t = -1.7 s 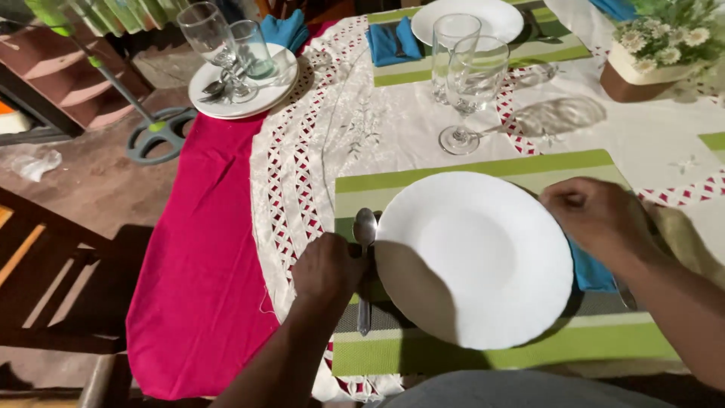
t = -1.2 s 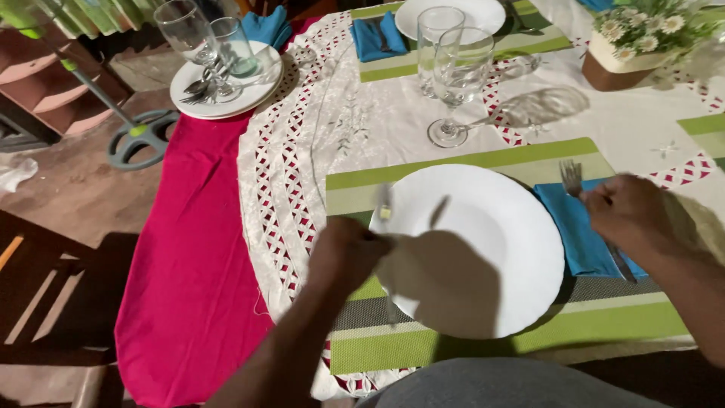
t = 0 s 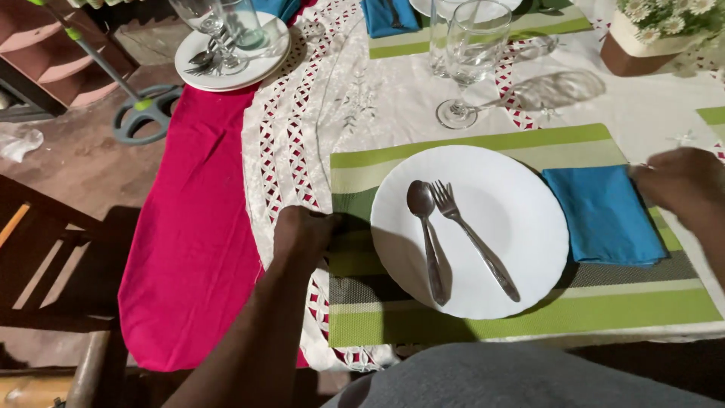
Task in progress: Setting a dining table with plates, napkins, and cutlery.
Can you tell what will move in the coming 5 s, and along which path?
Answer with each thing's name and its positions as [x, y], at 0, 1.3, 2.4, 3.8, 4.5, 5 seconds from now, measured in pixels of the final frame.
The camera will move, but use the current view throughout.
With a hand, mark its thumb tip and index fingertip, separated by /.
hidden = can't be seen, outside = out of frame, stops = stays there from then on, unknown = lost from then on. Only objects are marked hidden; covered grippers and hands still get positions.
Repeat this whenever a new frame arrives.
metal spoon: [428, 238] [428, 238] [428, 238] [396, 214] [355, 229] [355, 239]
green striped placemat: [504, 236] [481, 239] [480, 230] stops
white dinner plate: [469, 231] [469, 231] [469, 231] [454, 237] [464, 235] [464, 231]
left hand: [338, 219]/[327, 229] [322, 219]/[313, 219] [374, 213]/[354, 205] [397, 220]/[400, 221] [357, 233]/[343, 241] [350, 244]/[348, 237]
right hand: [632, 173]/[648, 174] [594, 157]/[607, 154] [597, 208]/[617, 214] [490, 333]/[465, 289] [503, 332]/[471, 286] [503, 326]/[470, 278]

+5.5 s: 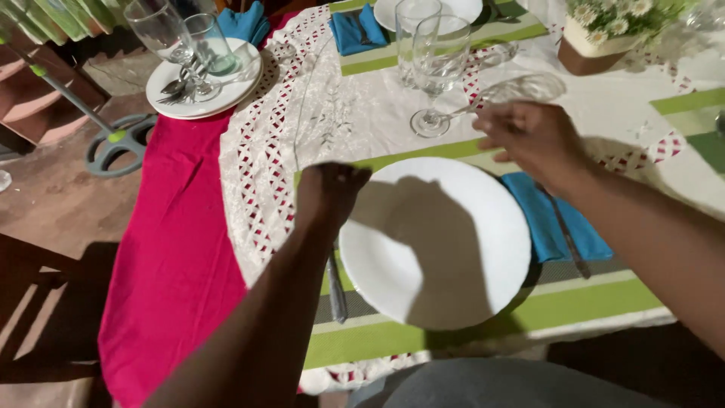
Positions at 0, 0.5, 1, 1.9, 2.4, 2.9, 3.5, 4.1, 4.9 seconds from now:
stemmed wine glass: [438, 71] [484, 49] [460, 50] [423, 57] stops
tall clear tumbler: [417, 41] [417, 41] [417, 41] [417, 48] [405, 54] [405, 42] [396, 18] stops
left hand: [366, 172]/[356, 184] [475, 40]/[437, 52] [461, 42]/[426, 54] [421, 82]/[426, 96] [425, 85]/[433, 98] [413, 92]/[422, 101] [505, 66]/[476, 53] [634, 110]/[634, 97] outside
right hand: [482, 126]/[480, 122] [471, 77]/[484, 47] [475, 80]/[467, 55] [421, 27]/[439, 4] [416, 36]/[422, 13] [429, 39]/[430, 18] [534, 39]/[497, 46] [623, 115]/[599, 123] outside

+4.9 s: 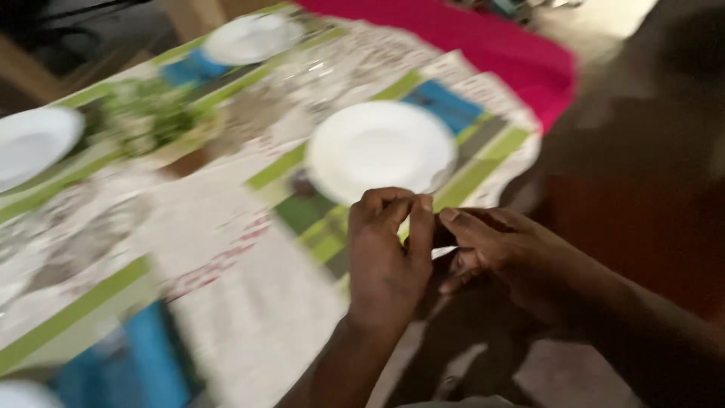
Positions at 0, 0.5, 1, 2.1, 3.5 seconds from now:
white lace tablecloth: [170, 215] [170, 215] [170, 215] [262, 142] outside
left hand: [426, 205]/[422, 207] [531, 104]/[519, 112] [500, 48]/[493, 59] [550, 94]/[541, 93] outside/[540, 2]
right hand: [450, 205]/[427, 230] [571, 132]/[538, 146] [542, 72]/[512, 102] [463, 58]/[464, 59] outside/[515, 5]

